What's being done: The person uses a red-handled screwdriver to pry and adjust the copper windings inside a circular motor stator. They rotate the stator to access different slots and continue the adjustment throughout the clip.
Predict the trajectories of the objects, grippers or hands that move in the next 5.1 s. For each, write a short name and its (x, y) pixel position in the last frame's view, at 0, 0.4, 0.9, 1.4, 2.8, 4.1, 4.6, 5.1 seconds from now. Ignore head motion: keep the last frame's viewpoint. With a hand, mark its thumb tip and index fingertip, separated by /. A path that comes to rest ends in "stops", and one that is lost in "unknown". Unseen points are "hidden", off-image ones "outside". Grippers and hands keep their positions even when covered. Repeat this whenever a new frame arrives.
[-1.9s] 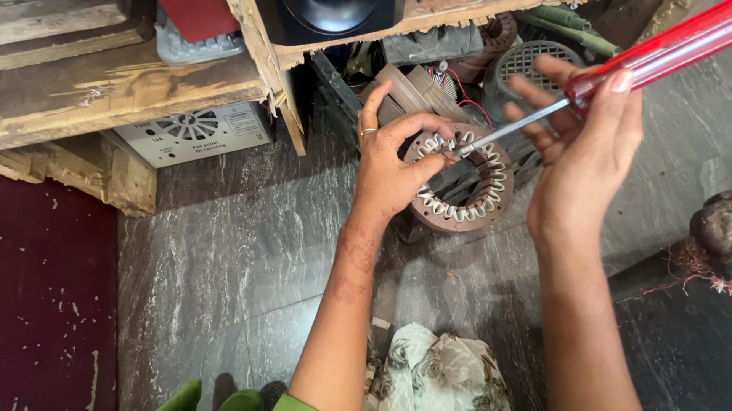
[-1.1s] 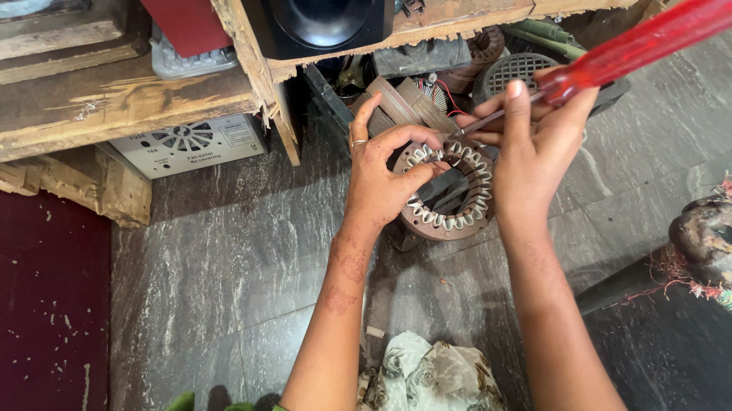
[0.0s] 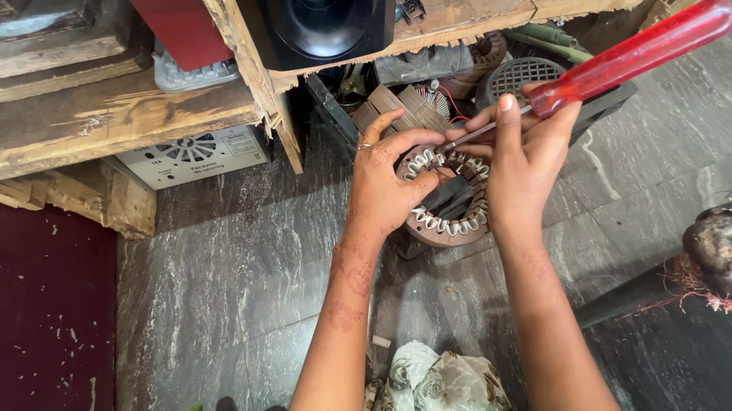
red-handled screwdriver: (583, 82) (571, 76) (574, 86) (576, 85) (570, 94) (578, 83) (559, 93) (597, 99)
left hand: (447, 177)/(436, 137) (440, 175)/(439, 148) (444, 176)/(436, 153) (449, 178)/(439, 154) (444, 177)/(439, 125) (454, 186)/(456, 145) (451, 183)/(449, 153) (449, 181)/(451, 129)
right hand: (508, 96)/(527, 92) (496, 93)/(521, 86) (507, 96)/(531, 91) (509, 99)/(529, 95) (507, 106)/(537, 90) (518, 97)/(546, 88) (511, 119)/(520, 123) (539, 109)/(559, 94)

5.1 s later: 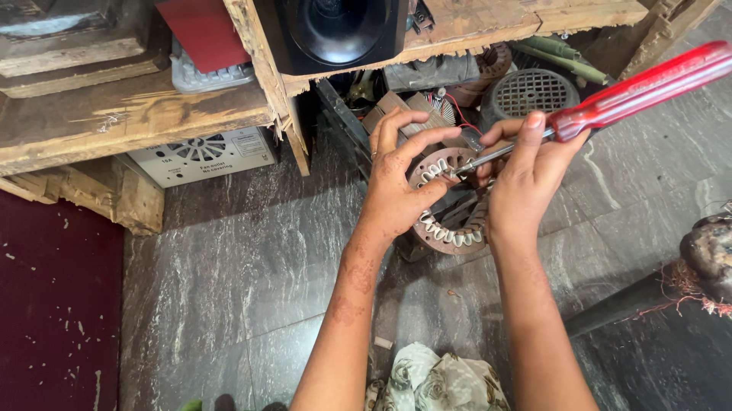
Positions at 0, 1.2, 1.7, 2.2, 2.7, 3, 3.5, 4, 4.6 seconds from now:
red-handled screwdriver: (592, 112) (580, 120) (603, 131) (565, 115) (574, 118) (549, 127) (570, 126) (566, 124) (540, 148)
left hand: (452, 185)/(455, 136) (440, 185)/(449, 146) (443, 176)/(450, 128) (447, 178)/(450, 128) (448, 177)/(448, 125) (449, 177)/(448, 123) (447, 175)/(446, 120) stops
right hand: (538, 120)/(557, 106) (523, 126)/(544, 119) (535, 118)/(563, 113) (485, 128)/(514, 114) (502, 126)/(528, 118) (473, 141)/(497, 129) (493, 130)/(515, 124) (491, 135)/(513, 130) (471, 158)/(494, 145)

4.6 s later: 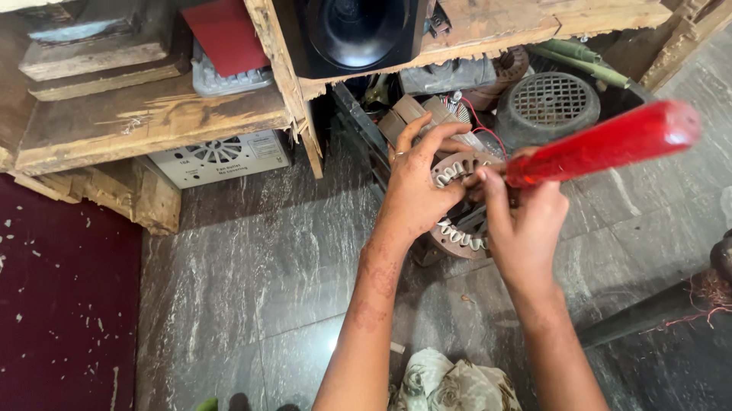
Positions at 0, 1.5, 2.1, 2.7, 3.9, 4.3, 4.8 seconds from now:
red-handled screwdriver: (566, 158) (599, 144) (578, 132) (544, 155) (512, 70) (653, 67) (489, 135)
circular motor stator with white slot liners: (464, 205) (475, 216) (477, 215) (472, 210) (450, 207) (469, 189) (410, 104)
dark plastic crate of motor parts: (483, 135) (483, 135) (483, 135) (483, 135) (483, 135) (483, 135) (493, 145)
left hand: (463, 180)/(468, 128) (476, 198)/(480, 168) (486, 198)/(480, 165) (467, 187)/(474, 163) (441, 187)/(415, 115) (450, 168)/(413, 89) (395, 103)/(371, 40)
right hand: (492, 167)/(517, 154) (552, 149)/(567, 144) (552, 149)/(558, 149) (526, 170)/(530, 179) (494, 103)/(504, 96) (609, 95)/(613, 100) (506, 162)/(514, 141)

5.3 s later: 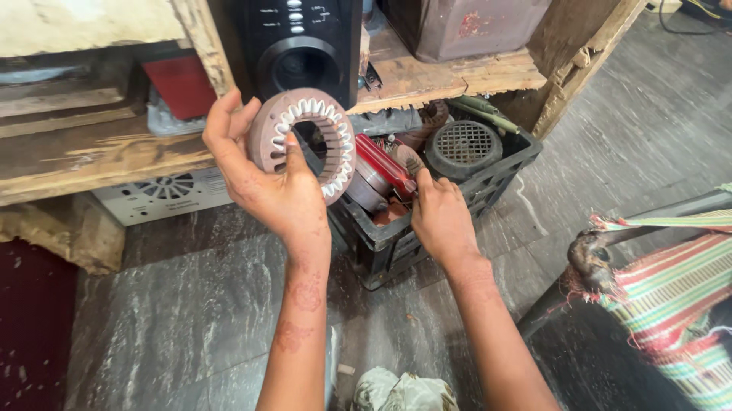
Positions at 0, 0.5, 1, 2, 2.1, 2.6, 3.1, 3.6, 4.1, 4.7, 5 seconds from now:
red-handled screwdriver: (398, 179) (371, 218) (354, 272) (350, 303) (363, 309) (454, 230) (410, 236) (415, 248) (449, 189) (472, 248) (467, 276)
circular motor stator with white slot liners: (303, 146) (315, 149) (330, 180) (347, 247) (350, 247) (350, 252) (351, 261) (354, 285) (368, 274) (360, 274) (355, 275)
dark plastic crate of motor parts: (421, 188) (420, 216) (418, 248) (417, 246) (415, 241) (413, 229) stops
left hand: (292, 140)/(240, 101) (305, 127)/(233, 64) (316, 148)/(238, 84) (331, 217)/(320, 168) (331, 212)/(328, 162) (329, 226)/(342, 173) (333, 237)/(335, 193) (334, 278)/(350, 217) (350, 254)/(378, 209) (353, 250)/(358, 196) (353, 253)/(355, 199)
right hand: (421, 196)/(422, 187) (391, 236)/(390, 221) (379, 298)/(381, 281) (382, 320)/(358, 289) (403, 319)/(350, 291) (534, 234)/(470, 204) (440, 270)/(426, 240) (436, 287)/(439, 267) (437, 215)/(435, 198) (446, 247)/(446, 219) (436, 273)/(438, 245)

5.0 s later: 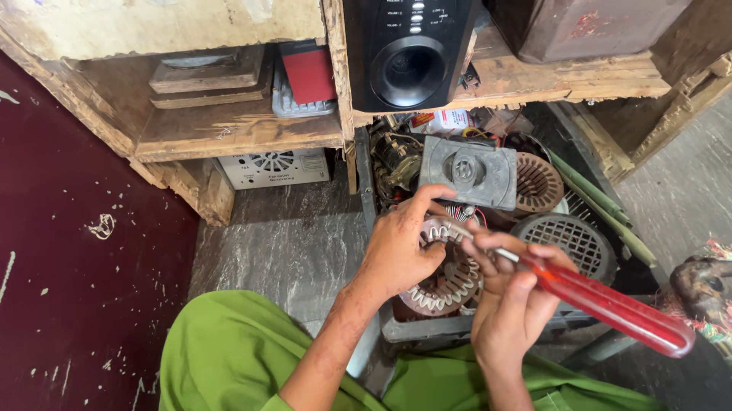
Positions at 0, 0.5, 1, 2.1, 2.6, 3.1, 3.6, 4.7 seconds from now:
red-handled screwdriver: (560, 283) (560, 279) (567, 283) (542, 306) (540, 306) (545, 305) (614, 296) hidden
circular motor stator with white slot liners: (439, 266) (438, 269) (436, 268) (434, 268) (433, 268) (435, 268) (434, 266) (455, 262)
left hand: (439, 245)/(449, 194) (440, 246)/(444, 193) (437, 248)/(441, 192) (442, 250)/(441, 192) (444, 253)/(440, 194) (439, 252)/(438, 193) (411, 196)/(425, 170) (435, 214)/(455, 228)
right hand: (527, 274)/(532, 249) (531, 279)/(528, 248) (534, 282)/(530, 256) (493, 293)/(512, 271) (502, 303)/(518, 275) (495, 289)/(513, 267) (579, 258)/(594, 251) (478, 245)/(479, 225)

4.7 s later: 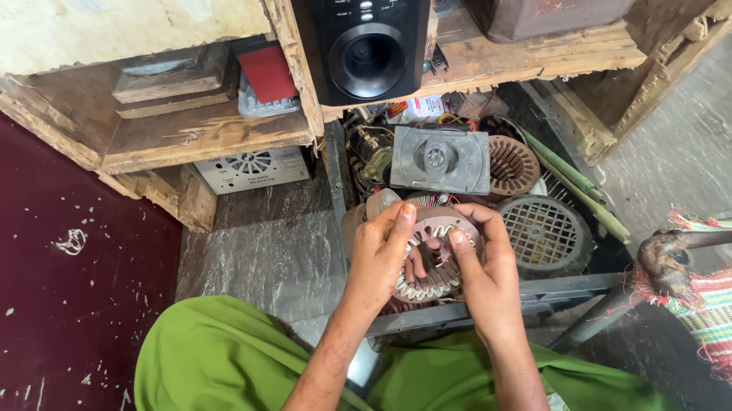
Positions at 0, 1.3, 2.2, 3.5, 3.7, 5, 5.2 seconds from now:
red-handled screwdriver: hidden hidden hidden (499, 292) (499, 292) (645, 200) (610, 177)
left hand: (406, 206)/(431, 218) (403, 203)/(430, 220) (402, 204)/(432, 221) (412, 194)/(434, 213) (414, 194)/(434, 212) (424, 201)/(436, 206) (425, 200)/(432, 201)
right hand: (455, 234)/(456, 214) (445, 232)/(455, 218) (437, 243)/(451, 225) (524, 354)/(535, 347) (520, 265)/(531, 255) (707, 199)/(641, 185) (723, 175)/(642, 142)

